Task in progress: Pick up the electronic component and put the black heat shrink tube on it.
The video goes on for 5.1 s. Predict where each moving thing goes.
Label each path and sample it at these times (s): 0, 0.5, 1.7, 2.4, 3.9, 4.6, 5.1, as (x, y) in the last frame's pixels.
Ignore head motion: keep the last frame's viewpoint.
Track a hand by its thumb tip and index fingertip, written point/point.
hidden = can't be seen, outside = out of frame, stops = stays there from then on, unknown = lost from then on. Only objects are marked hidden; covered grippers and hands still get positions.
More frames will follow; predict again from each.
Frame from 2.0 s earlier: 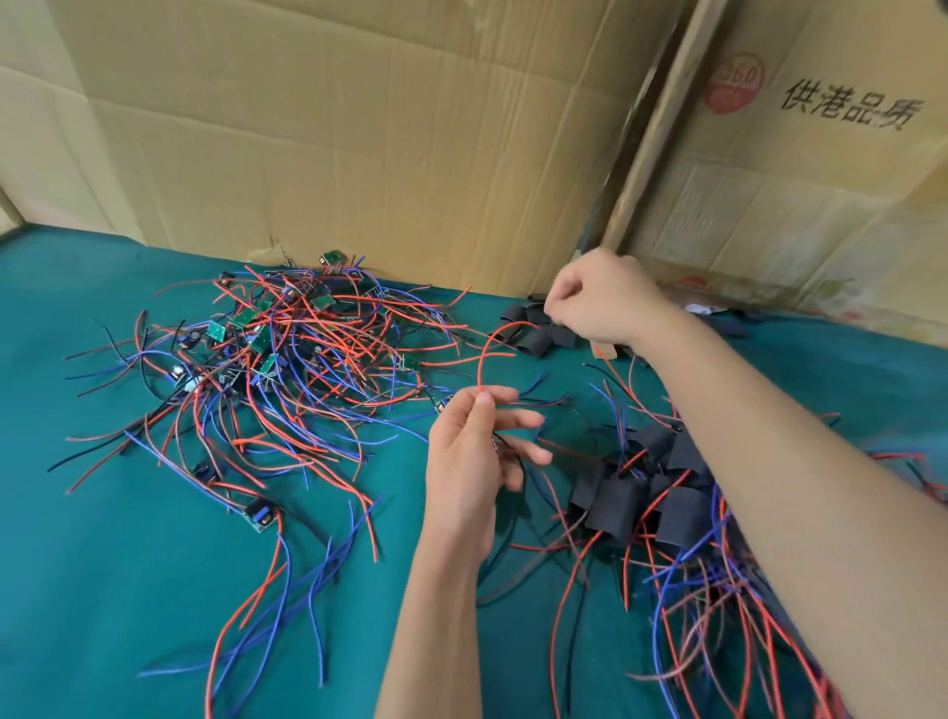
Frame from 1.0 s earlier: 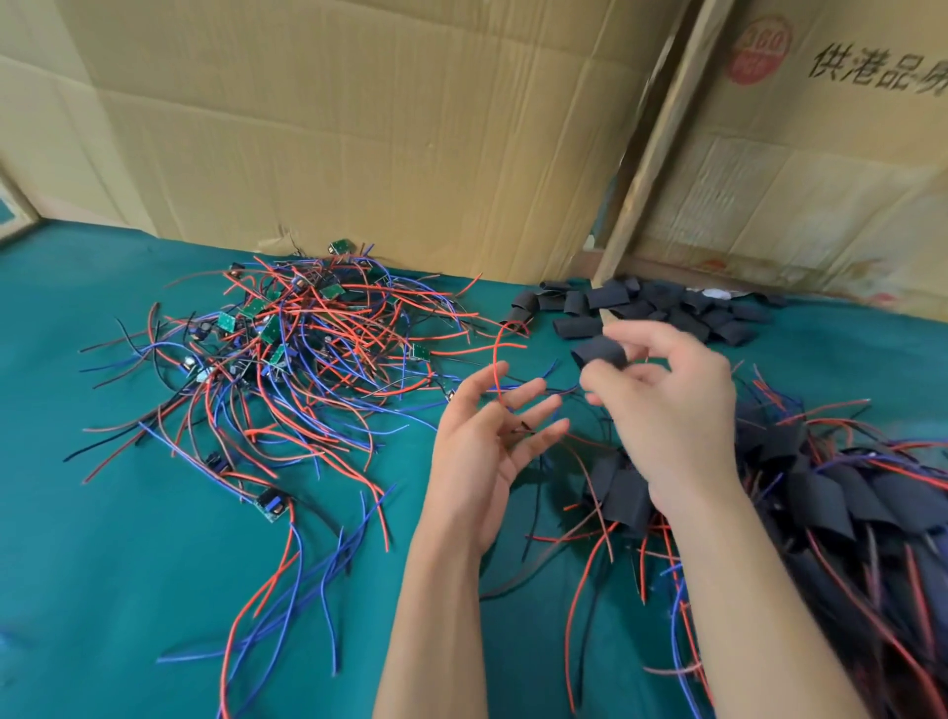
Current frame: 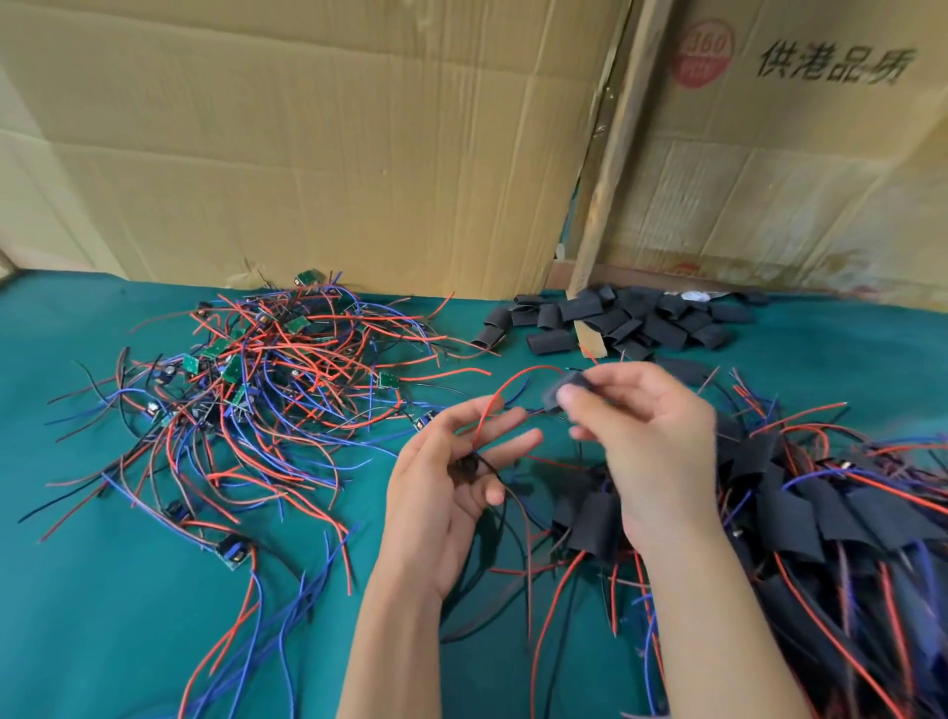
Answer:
small circuit board with red, black and brown wires: (468, 465) (473, 466) (513, 472) (509, 445) (506, 421) (511, 423) (514, 428)
black heat shrink tube: (567, 391) (605, 375) (534, 417) (548, 412) (534, 403) (536, 407) (527, 416)
left hand: (467, 445)/(499, 406) (471, 454)/(505, 408) (522, 463)/(534, 392) (526, 444)/(527, 419) (511, 443)/(504, 429) (512, 447)/(500, 438) (518, 455)/(502, 427)
right hand: (566, 395)/(583, 385) (615, 373)/(629, 381) (546, 419)/(584, 366) (565, 414)/(582, 375) (541, 409)/(542, 378) (536, 419)/(547, 382) (529, 422)/(527, 387)

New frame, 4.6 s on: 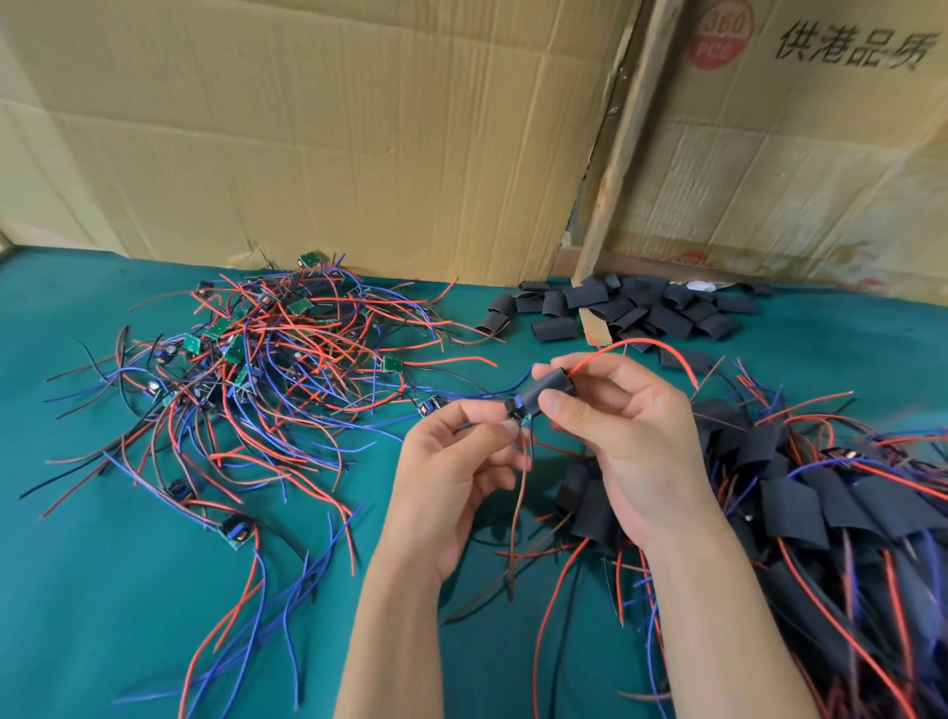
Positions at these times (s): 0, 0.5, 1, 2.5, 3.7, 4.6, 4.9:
small circuit board with red, black and brown wires: (518, 408) (522, 412) (515, 416) (473, 392) (449, 412) (509, 451) (487, 463)
black heat shrink tube: (545, 391) (536, 400) (526, 405) (574, 429) (610, 361) (601, 371) (598, 374)
left hand: (520, 432)/(508, 422) (526, 440)/(509, 411) (507, 429)/(517, 415) (486, 410)/(480, 385) (453, 405)/(445, 403) (522, 427)/(522, 401) (495, 424)/(510, 392)
right hand: (545, 403)/(557, 367) (539, 407)/(536, 371) (520, 416)/(522, 373) (550, 404)/(554, 393) (613, 360)/(612, 356) (538, 399)/(536, 380) (579, 376)/(588, 359)

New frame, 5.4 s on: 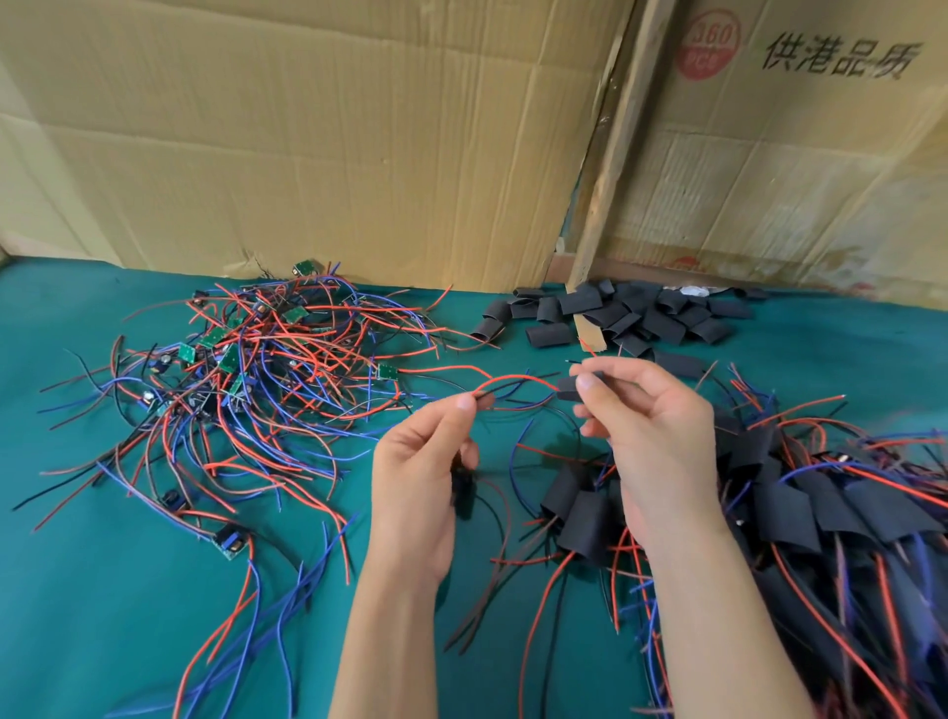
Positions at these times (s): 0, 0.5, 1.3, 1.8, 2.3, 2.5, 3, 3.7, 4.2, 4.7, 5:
small circuit board with red, black and brown wires: (462, 486) (457, 478) (480, 486) (511, 428) (520, 409) (524, 407) (510, 404) (510, 401) (517, 403) (520, 405) (525, 406)
black heat shrink tube: (572, 387) (560, 377) (510, 407) (572, 373) (575, 376) (562, 388) (525, 391) (533, 375) (532, 372) (530, 383) (529, 393)
left hand: (469, 401)/(491, 418) (461, 399)/(482, 402) (490, 425)/(489, 421) (534, 452)/(520, 414) (525, 434)/(533, 402) (528, 430)/(542, 402) (509, 418)/(512, 392) (498, 413)/(498, 404) (512, 421)/(508, 411) (516, 425)/(508, 413) (516, 412)/(493, 406)
right hand: (585, 382)/(584, 369) (570, 377)/(572, 363) (514, 398)/(534, 368) (581, 368)/(603, 350) (586, 364)/(601, 344) (568, 368)/(574, 344) (534, 376)/(546, 368) (511, 383)/(522, 371) (515, 378)/(525, 374) (520, 378)/(537, 374) (522, 379)/(526, 385)

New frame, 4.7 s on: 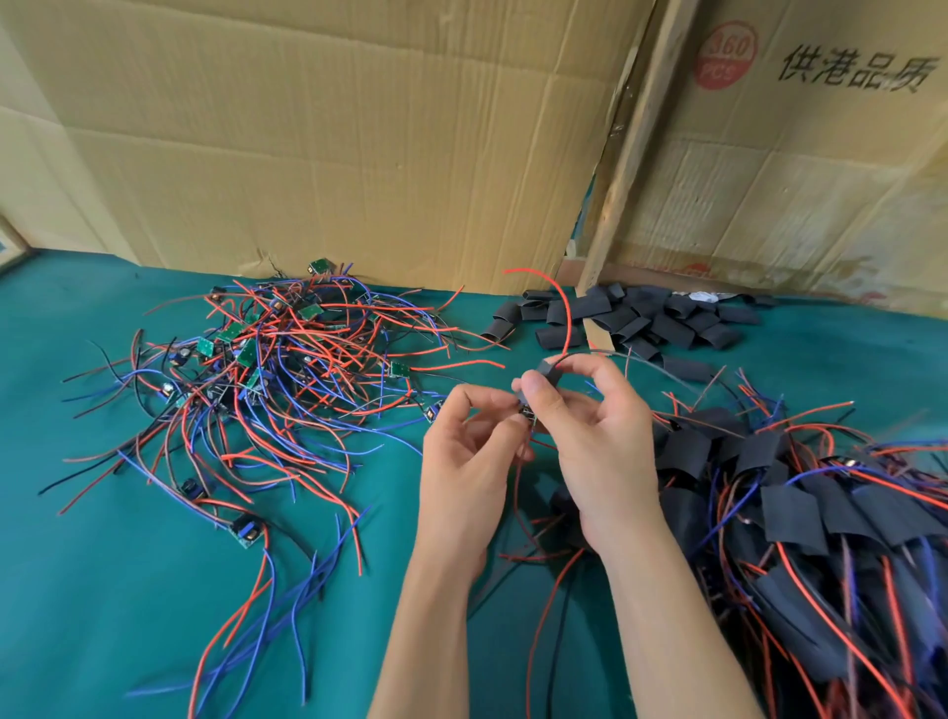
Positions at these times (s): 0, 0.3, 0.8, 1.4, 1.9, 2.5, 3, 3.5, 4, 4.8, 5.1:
small circuit board with red, black and brown wires: (529, 403) (534, 404) (620, 373) hidden hidden hidden hidden hidden hidden hidden hidden
black heat shrink tube: (539, 383) (539, 392) (623, 362) hidden hidden hidden hidden hidden hidden hidden hidden
small circuit board with blue, brown and black wires: (434, 411) (439, 414) (447, 420) (456, 427) (439, 430) (488, 443) (474, 452) (472, 455) (485, 464) (512, 475) (511, 479)
black heat shrink tube: hidden hidden hidden hidden hidden hidden hidden (538, 313) (530, 378) (651, 322) (597, 314)
left hand: (524, 423)/(517, 412) (525, 411)/(503, 404) (487, 419)/(476, 412) (457, 454)/(455, 416) (434, 443)/(442, 426) (512, 406)/(541, 388) (493, 428)/(513, 400) (484, 406)/(522, 400) (498, 410)/(525, 417) (531, 427)/(555, 425) (533, 426)/(556, 425)
right hand: (530, 378)/(546, 373) (531, 378)/(535, 384) (617, 356)/(602, 349) (522, 403)/(513, 394) (496, 425)/(492, 411) (505, 445)/(505, 421) (550, 340)/(539, 317) (541, 329)/(567, 343) (508, 380)/(521, 359) (649, 305)/(689, 317) (578, 307)/(635, 326)

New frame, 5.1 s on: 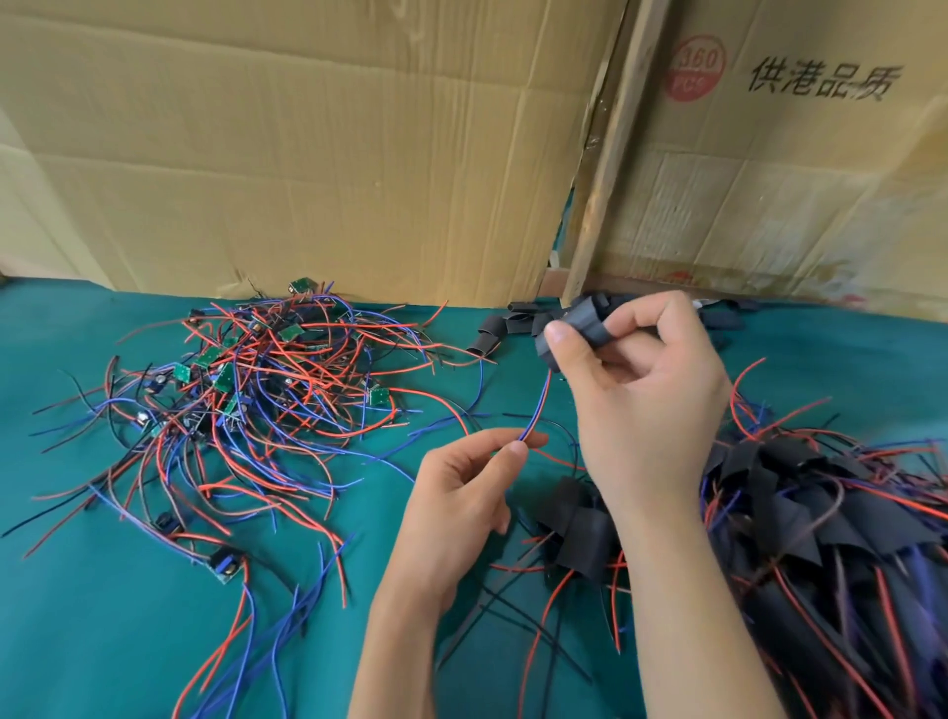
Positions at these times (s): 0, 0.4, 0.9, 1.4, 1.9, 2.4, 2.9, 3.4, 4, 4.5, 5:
small circuit board with blue, brown and black wires: (496, 501) (499, 499) (499, 499) (490, 492) (492, 492) (494, 496) (494, 496) (485, 464) (497, 447) (507, 437) (509, 429)
black heat shrink tube: (576, 329) (583, 350) (613, 348) (623, 333) (585, 338) (575, 342) (585, 346) (518, 410) (538, 402) (524, 412) (523, 411)
left hand: (518, 444)/(542, 442) (520, 443)/(544, 438) (521, 445)/(540, 439) (509, 437)/(528, 431) (515, 435)/(529, 425) (518, 433)/(532, 428) (516, 436)/(532, 430) (497, 455)/(493, 436) (487, 463)/(484, 419) (495, 442)/(496, 438) (492, 439)/(475, 432)
right hand: (558, 323)/(615, 340) (566, 337)/(620, 347) (607, 325)/(649, 342) (615, 321)/(666, 325) (569, 326)/(629, 339) (563, 340)/(615, 335) (577, 343)/(627, 334) (502, 410)/(526, 377) (529, 400)/(544, 383) (508, 402)/(526, 380) (506, 403)/(510, 388)

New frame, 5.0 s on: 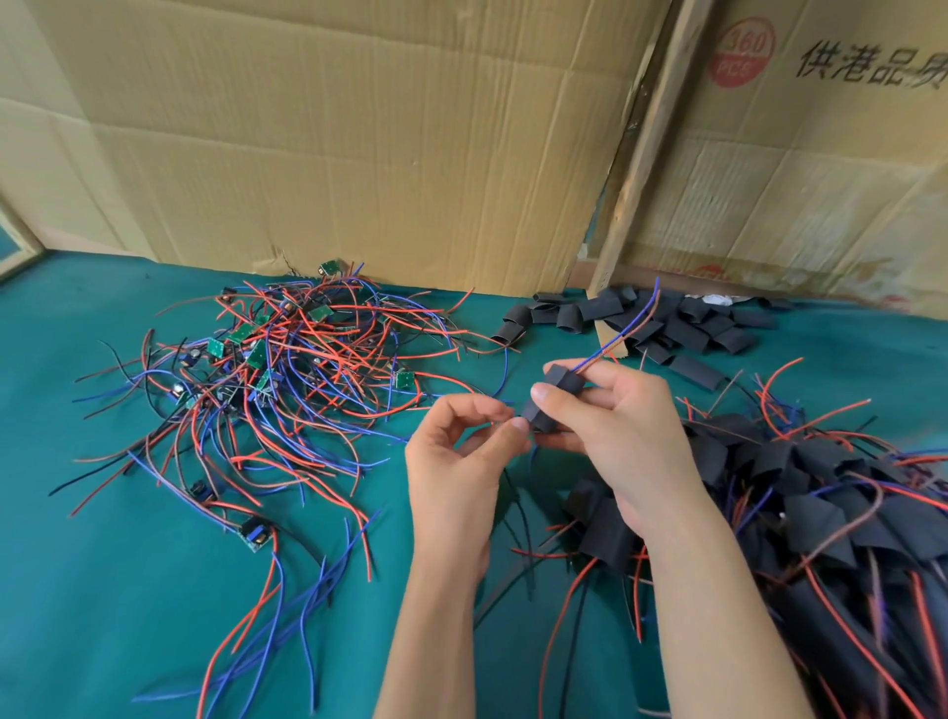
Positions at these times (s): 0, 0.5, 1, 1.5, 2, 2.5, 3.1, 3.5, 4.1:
small circuit board with blue, brown and black wires: (538, 417) (588, 394) (808, 452) stops
black heat shrink tube: (552, 399) (598, 380) (804, 451) stops
small green circuit board with red, black and brown wires: (403, 381) (403, 381) (403, 381) (406, 392) (526, 319) (504, 440) (517, 471) (519, 477) (523, 479)
black heat shrink tube: hidden hidden hidden hidden hidden hidden hidden (522, 397) (644, 323)
left hand: (520, 426)/(505, 418) (553, 435)/(544, 417) (507, 430)/(512, 418) (513, 434)/(526, 424) (492, 396)/(520, 397) (488, 434)/(511, 405) (504, 426)/(531, 401) (516, 417)/(543, 392) (517, 419)/(543, 392)
right hand: (536, 390)/(542, 375) (577, 381)/(576, 362) (689, 372)/(717, 339) (409, 404)/(408, 382) (522, 345)/(535, 323) (580, 340)/(580, 342) (656, 337)/(671, 324) (516, 407)/(544, 409) (636, 320)/(654, 298)

